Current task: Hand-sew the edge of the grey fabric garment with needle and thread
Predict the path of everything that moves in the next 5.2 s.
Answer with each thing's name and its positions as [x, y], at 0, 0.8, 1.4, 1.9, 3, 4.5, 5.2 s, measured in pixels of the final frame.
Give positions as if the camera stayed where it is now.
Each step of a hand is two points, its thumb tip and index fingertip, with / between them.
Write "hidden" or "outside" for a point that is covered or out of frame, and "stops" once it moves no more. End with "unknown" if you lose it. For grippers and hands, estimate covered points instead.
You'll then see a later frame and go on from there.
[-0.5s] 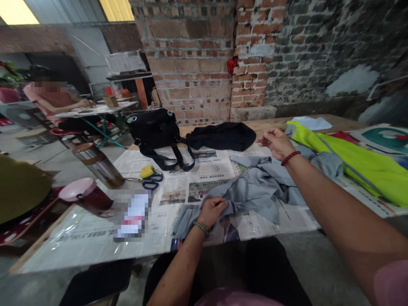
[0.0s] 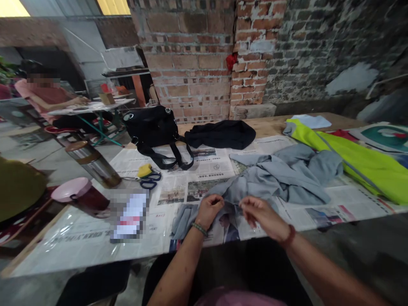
sewing needle with thread: [237, 204] [228, 210] [228, 206] [227, 198] [235, 188] [253, 134] [240, 182]
right hand: [241, 204]/[241, 207] [228, 213]/[228, 217] [231, 208]/[230, 210] [227, 199]/[225, 202] [235, 187]/[236, 189] [253, 135]/[254, 135] [240, 184]/[238, 185]

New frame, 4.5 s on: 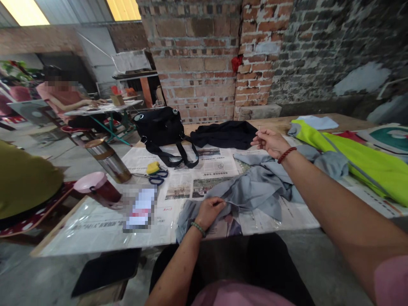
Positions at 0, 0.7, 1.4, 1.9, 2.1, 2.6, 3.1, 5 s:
grey fabric garment: [265, 180] [269, 176] stops
sewing needle with thread: [256, 133] [243, 180] stops
left hand: [224, 204]/[226, 206] [224, 198]/[222, 204] [234, 206]/[237, 207] [234, 203]/[235, 205] [234, 200]/[236, 205] [239, 201]/[239, 203] [237, 204]/[238, 200] [236, 202]/[237, 209]
right hand: [256, 135]/[257, 134] [243, 182]/[242, 182] stops

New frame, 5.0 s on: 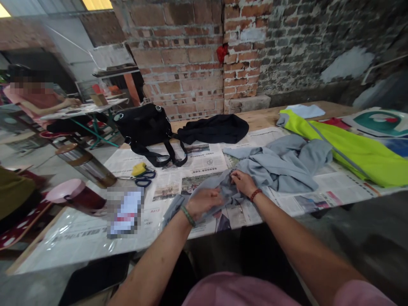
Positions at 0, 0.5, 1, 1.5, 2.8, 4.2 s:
grey fabric garment: [258, 170] [258, 171] [260, 169] [249, 181] [258, 174] [258, 176]
sewing needle with thread: [231, 174] [231, 174] [230, 166] [219, 140] [219, 194] [213, 191]
left hand: [222, 200]/[222, 207] [229, 229]/[229, 239] [216, 213]/[215, 200] [215, 210]/[217, 209] [214, 207]/[216, 208] [212, 205]/[215, 208]
right hand: [232, 176]/[230, 178] [232, 177]/[231, 178] [230, 168]/[231, 169] [219, 145]/[219, 145] [225, 194]/[219, 196] [219, 192]/[211, 190]

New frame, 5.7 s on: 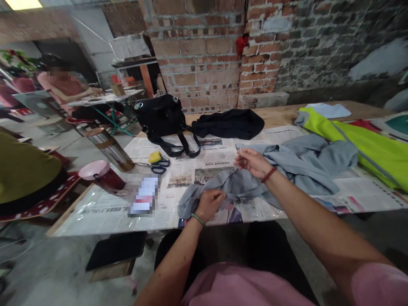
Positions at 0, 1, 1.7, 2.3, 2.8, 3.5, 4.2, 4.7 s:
grey fabric garment: [275, 167] [265, 177] [274, 170] stops
sewing needle with thread: [238, 150] [251, 128] [244, 175] [232, 208] [226, 203] [227, 199] [246, 180] [234, 185]
right hand: [238, 152]/[239, 153] [252, 127]/[251, 128] [243, 176]/[242, 179] [234, 207]/[234, 212] [228, 204]/[228, 209] [227, 202]/[228, 206] [248, 186]/[244, 183] [234, 184]/[240, 198]

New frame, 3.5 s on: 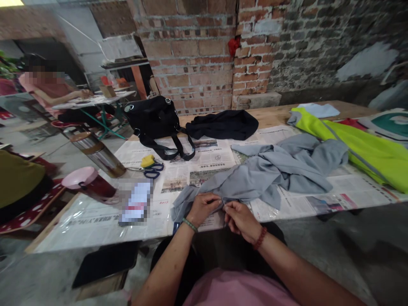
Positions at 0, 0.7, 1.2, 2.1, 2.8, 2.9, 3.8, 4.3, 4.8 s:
grey fabric garment: [268, 172] [267, 170] [269, 170] [267, 171] [269, 170] [268, 170] [262, 177] [261, 178] [269, 172]
sewing needle with thread: [223, 203] [242, 182] [230, 188] [221, 196] [227, 168] [228, 163] [247, 128] [236, 141] [221, 191]
right hand: [223, 207]/[225, 210] [244, 189]/[240, 186] [230, 187]/[237, 201] [222, 196]/[222, 200] [226, 169]/[229, 171] [227, 162]/[230, 164] [249, 129]/[248, 128] [238, 143]/[236, 142] [227, 192]/[221, 194]

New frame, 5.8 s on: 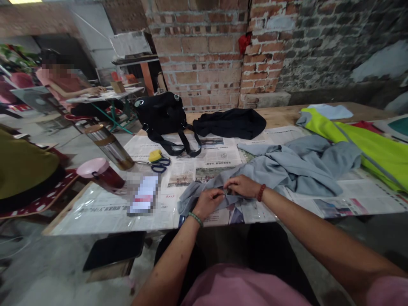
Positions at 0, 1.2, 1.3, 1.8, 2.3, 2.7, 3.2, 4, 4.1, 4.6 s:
grey fabric garment: [277, 171] [276, 170] [276, 171] [276, 171] [275, 172] [277, 171] [270, 180] [278, 171] stops
sewing needle with thread: [224, 188] [224, 193] [224, 194] [223, 195] [226, 206] [236, 168] [242, 132] [238, 154] [235, 175] [246, 175]
left hand: [224, 196]/[226, 197] [223, 194]/[226, 197] [223, 195]/[226, 197] [223, 194]/[224, 200] [222, 193]/[224, 199] [223, 193]/[224, 198] [223, 193]/[225, 197] [223, 192]/[224, 197] [223, 193]/[225, 197] [194, 205]/[193, 206]
right hand: [230, 188]/[223, 191] [226, 196]/[226, 197] [226, 195]/[225, 196] [224, 197]/[225, 196] [231, 211]/[228, 212] [237, 167]/[239, 169] [240, 135]/[240, 137] [239, 155]/[237, 158] [237, 175]/[235, 177] [247, 176]/[245, 179]

